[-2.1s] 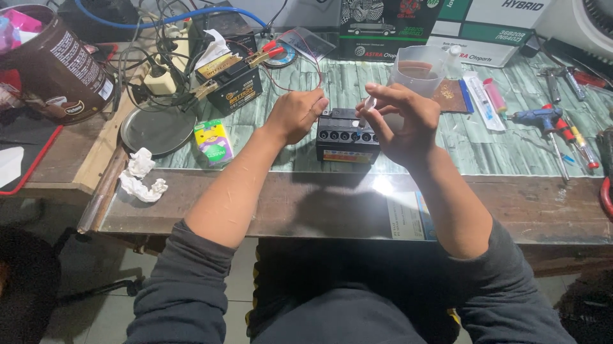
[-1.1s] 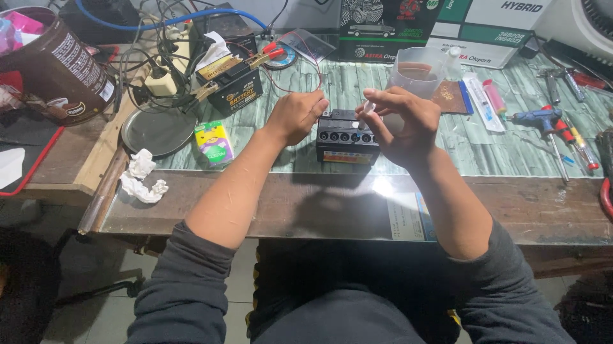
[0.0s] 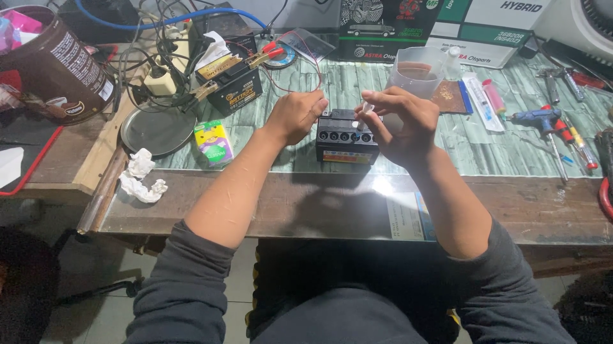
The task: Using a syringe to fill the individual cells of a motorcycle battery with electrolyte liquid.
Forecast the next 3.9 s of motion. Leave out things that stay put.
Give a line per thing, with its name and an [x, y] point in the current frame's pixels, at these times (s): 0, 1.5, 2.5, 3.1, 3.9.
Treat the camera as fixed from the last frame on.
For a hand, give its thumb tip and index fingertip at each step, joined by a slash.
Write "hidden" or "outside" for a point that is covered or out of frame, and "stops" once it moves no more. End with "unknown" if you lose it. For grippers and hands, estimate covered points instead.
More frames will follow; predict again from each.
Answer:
clear plastic syringe with blue tip: [364, 114] [364, 114] [440, 73] [463, 8] [441, 48]
left hand: [325, 99]/[315, 112] [324, 100]/[315, 113] [324, 99]/[312, 112] [320, 89]/[316, 97] [346, 157]/[338, 131]
right hand: [356, 111]/[357, 94] [357, 110]/[358, 97] [460, 65]/[483, 55] outside [444, 37]/[448, 27]

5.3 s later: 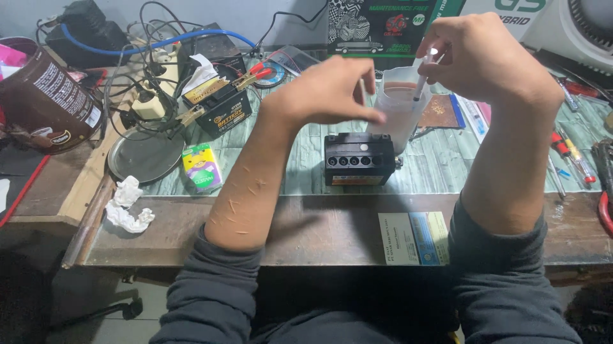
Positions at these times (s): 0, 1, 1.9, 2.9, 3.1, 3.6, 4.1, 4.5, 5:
left hand: [383, 122]/[367, 95] [427, 109]/[432, 77] [423, 107]/[428, 82] [427, 107]/[425, 83] [427, 105]/[425, 82] [425, 102]/[423, 83] [423, 102]/[417, 84] [424, 101]/[421, 78] [422, 100]/[417, 87]
right hand: [425, 70]/[422, 61] [432, 54]/[434, 61] [438, 66]/[434, 69] [425, 78]/[432, 74] [428, 74]/[426, 75] [429, 69]/[424, 69] [431, 66]/[423, 72] [432, 63]/[430, 50] [432, 64]/[430, 44]

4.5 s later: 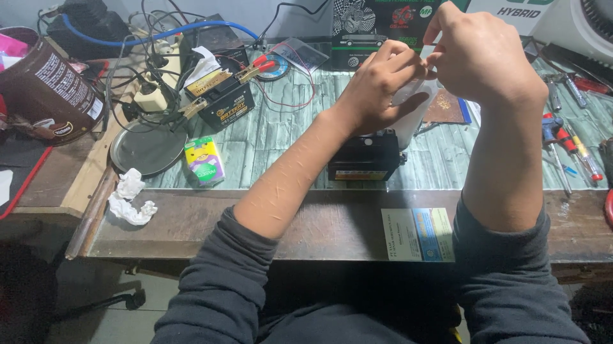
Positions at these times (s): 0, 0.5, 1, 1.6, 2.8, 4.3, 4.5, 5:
left hand: [430, 94]/[428, 72] [428, 93]/[423, 80] [427, 94]/[428, 76] [403, 89]/[421, 74] [403, 89]/[421, 72] [410, 97]/[423, 81] [411, 99]/[421, 81] [412, 93]/[416, 84]
right hand: [438, 56]/[436, 43] [438, 57]/[437, 36] [440, 54]/[439, 35] [434, 54]/[438, 33] [433, 54]/[445, 28] [427, 52]/[445, 31] stops

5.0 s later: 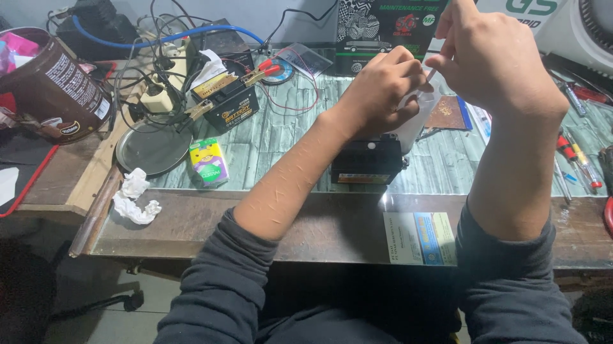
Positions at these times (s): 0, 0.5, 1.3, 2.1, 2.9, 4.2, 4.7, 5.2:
clear plastic syringe with blue tip: [431, 75] [442, 64] [453, 56] [415, 51] [329, 32] [314, 97] [323, 100] [354, 123]
left hand: [415, 99]/[419, 90] [419, 90]/[427, 69] [397, 76]/[400, 65] [420, 62]/[414, 63] [340, 50]/[348, 30] [293, 60]/[320, 90] [309, 63]/[336, 96] [357, 87]/[374, 122]
right hand: [432, 62]/[448, 36] [444, 39]/[475, 34] [460, 13]/[494, 27] outside/[476, 21] [481, 30]/[496, 31] [404, 110]/[412, 119] [399, 112]/[409, 123] [395, 110]/[407, 121]

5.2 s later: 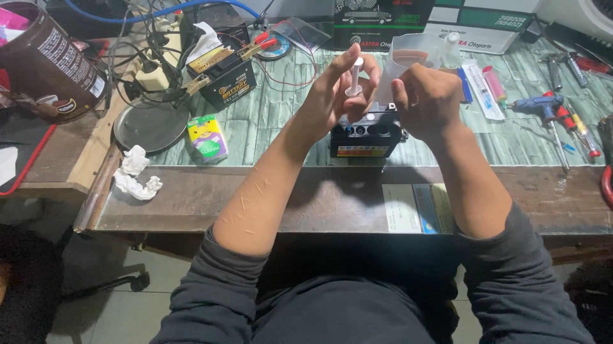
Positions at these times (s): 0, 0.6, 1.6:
clear plastic syringe with blue tip: [353, 88] [354, 86] [357, 104]
left hand: [357, 48]/[374, 88] [349, 47]/[377, 85] [371, 82]/[381, 90]

